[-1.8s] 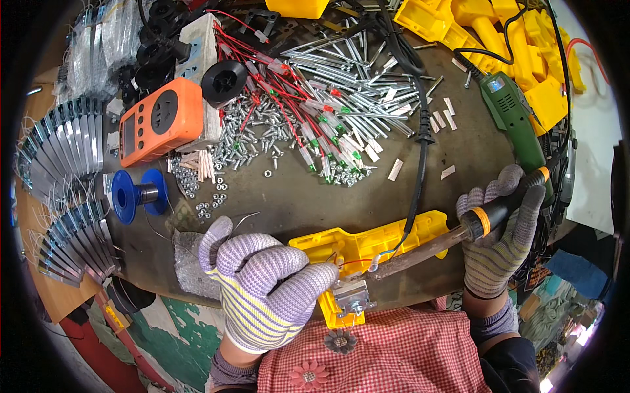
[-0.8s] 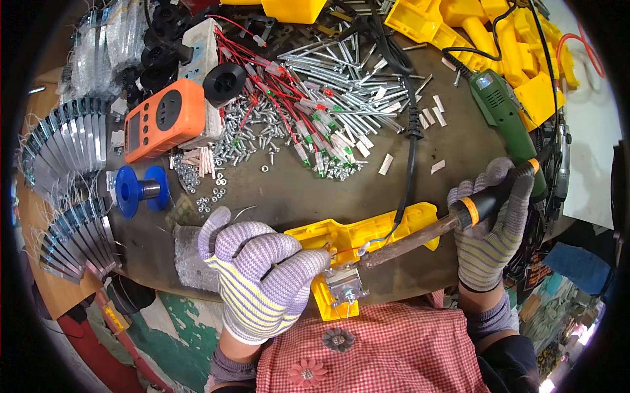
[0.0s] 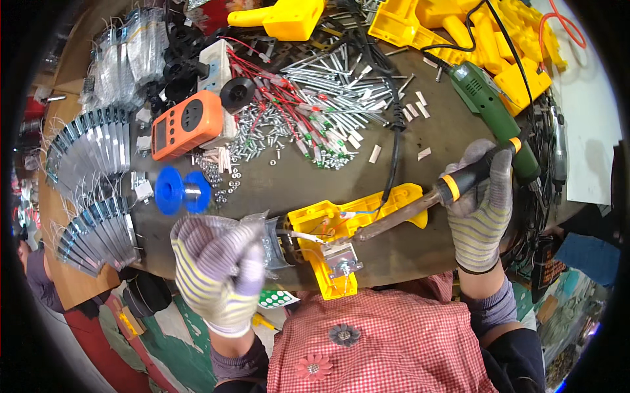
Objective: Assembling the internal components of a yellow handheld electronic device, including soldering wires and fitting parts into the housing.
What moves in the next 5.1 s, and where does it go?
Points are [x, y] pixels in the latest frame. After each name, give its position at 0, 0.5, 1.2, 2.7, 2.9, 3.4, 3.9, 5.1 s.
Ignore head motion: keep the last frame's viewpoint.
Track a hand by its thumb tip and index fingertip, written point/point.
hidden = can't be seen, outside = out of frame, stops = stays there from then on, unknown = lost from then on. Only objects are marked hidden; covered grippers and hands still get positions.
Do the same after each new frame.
black and orange soldering iron: [438, 195] [435, 194] [432, 193] [445, 194] [442, 196] [444, 197] [455, 202] [454, 204]
blue spool of solder wire: [183, 191] [195, 198] [185, 197] stops
left hand: [260, 242]/[256, 229] [300, 245]/[304, 234] [258, 209]/[234, 185] [324, 234]/[340, 184] [326, 231]/[339, 178] [329, 232]/[316, 179] stops
right hand: [503, 154]/[479, 153] [504, 154]/[473, 155] [500, 154]/[470, 153] [517, 157]/[493, 149] [513, 162]/[485, 159] [515, 162]/[484, 163] [525, 170]/[507, 157] [526, 161]/[491, 161]

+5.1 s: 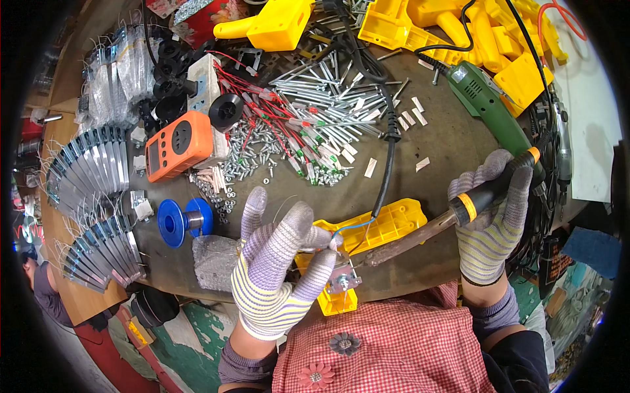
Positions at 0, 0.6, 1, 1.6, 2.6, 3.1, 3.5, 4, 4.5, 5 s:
black and orange soldering iron: [453, 214] [454, 215] [454, 214] [455, 214] outside [228, 6] stops
small metal thermostat: [342, 277] [342, 277] [342, 277] [342, 277] [342, 277] [342, 277] [342, 277] [345, 263] [346, 265] [334, 271]
left hand: [325, 251]/[308, 201] [325, 255]/[307, 203] [324, 253]/[307, 200] [318, 249]/[303, 195] [330, 239]/[324, 191] [326, 242]/[319, 196] [340, 272]/[338, 252] [350, 284]/[360, 264] [347, 286]/[362, 271] [299, 257]/[299, 237]
right hand: [528, 166]/[491, 168] [528, 166]/[490, 169] [524, 172]/[502, 160] [527, 169]/[499, 161] [242, 5]/outside [331, 21]/[331, 12] [348, 237]/[338, 221] [339, 249]/[326, 239] [352, 258]/[341, 250] [349, 285]/[339, 272]

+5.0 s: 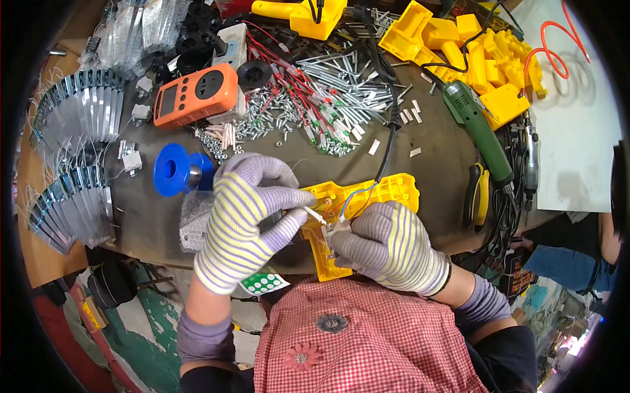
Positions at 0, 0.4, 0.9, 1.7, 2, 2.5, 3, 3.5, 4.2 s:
small metal thermostat: [337, 234] [330, 234] [332, 235] [323, 240] [323, 239] [324, 237] [325, 239] [327, 239] [335, 246]
black power cord with plug: [384, 67] [384, 67] [384, 67] [384, 67] [384, 67] [384, 67] [384, 67] [384, 67] [388, 54]
left hand: [301, 219]/[305, 199] [288, 227]/[294, 212] [311, 230]/[306, 217] [294, 223]/[304, 209] [295, 228]/[291, 218] [306, 227]/[298, 213] [316, 235]/[307, 215] [317, 234]/[309, 220] [332, 262]/[336, 250]
right hand: [344, 253]/[338, 237] [342, 256]/[328, 248] [337, 260]/[325, 250] [333, 269]/[323, 261] [333, 266]/[323, 257] [335, 263]/[323, 256] [332, 260]/[320, 253] [332, 271]/[328, 256] outside

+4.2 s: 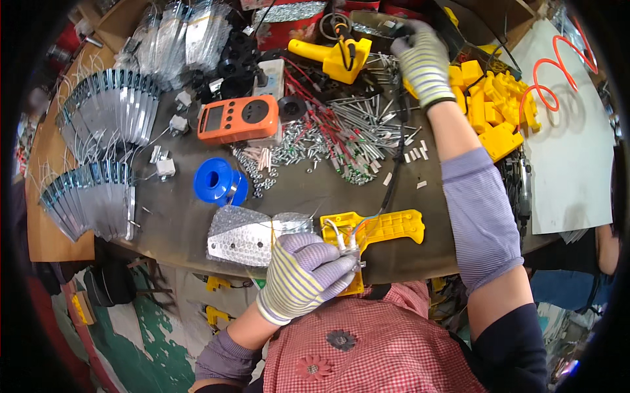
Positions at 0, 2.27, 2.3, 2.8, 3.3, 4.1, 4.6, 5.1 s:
small metal thermostat: [351, 258] [338, 260] [335, 260] [351, 259] hidden hidden [348, 258] [348, 258]
black power cord with plug: [402, 98] [290, 108] [289, 108] [309, 111] [338, 112] stops
green sheet of round stickers: [260, 284] [260, 284] [260, 284] hidden hidden [288, 281] [285, 284] [280, 283]
left hand: [346, 275]/[352, 263] [299, 273]/[313, 263] [297, 273]/[308, 261] [317, 288]/[330, 263] [307, 276]/[311, 256] [279, 293]/[284, 276] [296, 306]/[296, 293] [299, 299]/[293, 286]
right hand: [400, 38]/[407, 24] [206, 134]/[217, 116] [206, 135]/[217, 117] [230, 117]/[235, 112] [358, 257]/[348, 250] [343, 268]/[355, 258] [307, 301]/[305, 291] [298, 301]/[300, 292]

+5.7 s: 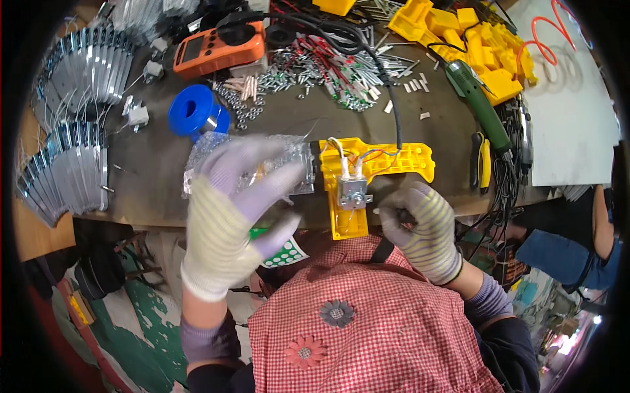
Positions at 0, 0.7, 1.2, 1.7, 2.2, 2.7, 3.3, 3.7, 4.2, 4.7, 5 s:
yellow housing half with bubble-wrapped heating plate: [343, 161] [352, 161] [308, 169] [299, 170] [299, 170] [316, 172] [310, 168] [308, 172] [287, 170] [297, 169] [297, 169]
small metal thermostat: [352, 193] [352, 193] [352, 193] [352, 193] [352, 193] [352, 193] [352, 193] [352, 193] [352, 193] [304, 202] [308, 200]
black power cord with plug: [337, 35] [266, 28] [468, 126] [446, 120] [443, 104] [444, 106] [442, 105] [438, 109] stops
left hand: [284, 220]/[294, 177] [319, 196]/[339, 153] [276, 215]/[295, 169] [244, 133]/[256, 100] [323, 191]/[329, 148] [305, 188]/[316, 174] [318, 187]/[312, 171] [308, 163]/[307, 143] [281, 210]/[263, 200] [306, 257]/[290, 231] [301, 248]/[298, 232]
right hand: [384, 217]/[390, 211] [258, 19]/outside [448, 55]/[450, 30] [425, 193]/[422, 177] [414, 167]/[409, 153] [413, 177]/[406, 162] [355, 168]/[354, 158] [330, 179]/[336, 165] [327, 169]/[332, 147] [316, 213]/[298, 190] [320, 217]/[304, 192]

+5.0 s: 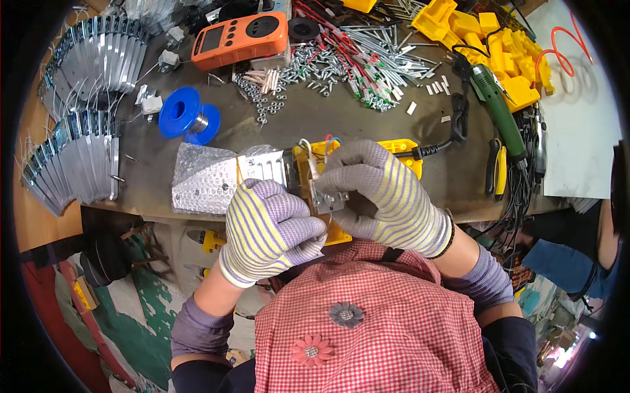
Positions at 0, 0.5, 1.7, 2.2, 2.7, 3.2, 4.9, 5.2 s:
small metal thermostat: [328, 196] [329, 221] [329, 225] [331, 221] [332, 224] [333, 228] [329, 225] [338, 221]
yellow plastic housing cover: [439, 26] [439, 26] [439, 26] [439, 26] [439, 26] [439, 26] [512, 89] [450, 168]
left hand: [317, 244]/[315, 229] [305, 239]/[308, 227] [310, 235]/[308, 220] [318, 249]/[305, 225] [334, 261]/[321, 229] [334, 255]/[323, 227] [331, 255]/[324, 215] [335, 249]/[329, 210]
right hand: [338, 214]/[324, 188] [341, 241]/[334, 223] [340, 245]/[338, 226] [341, 243]/[342, 206] [345, 247]/[345, 212] [312, 172]/[316, 155] [501, 76]/[478, 64] [401, 161]/[392, 124]

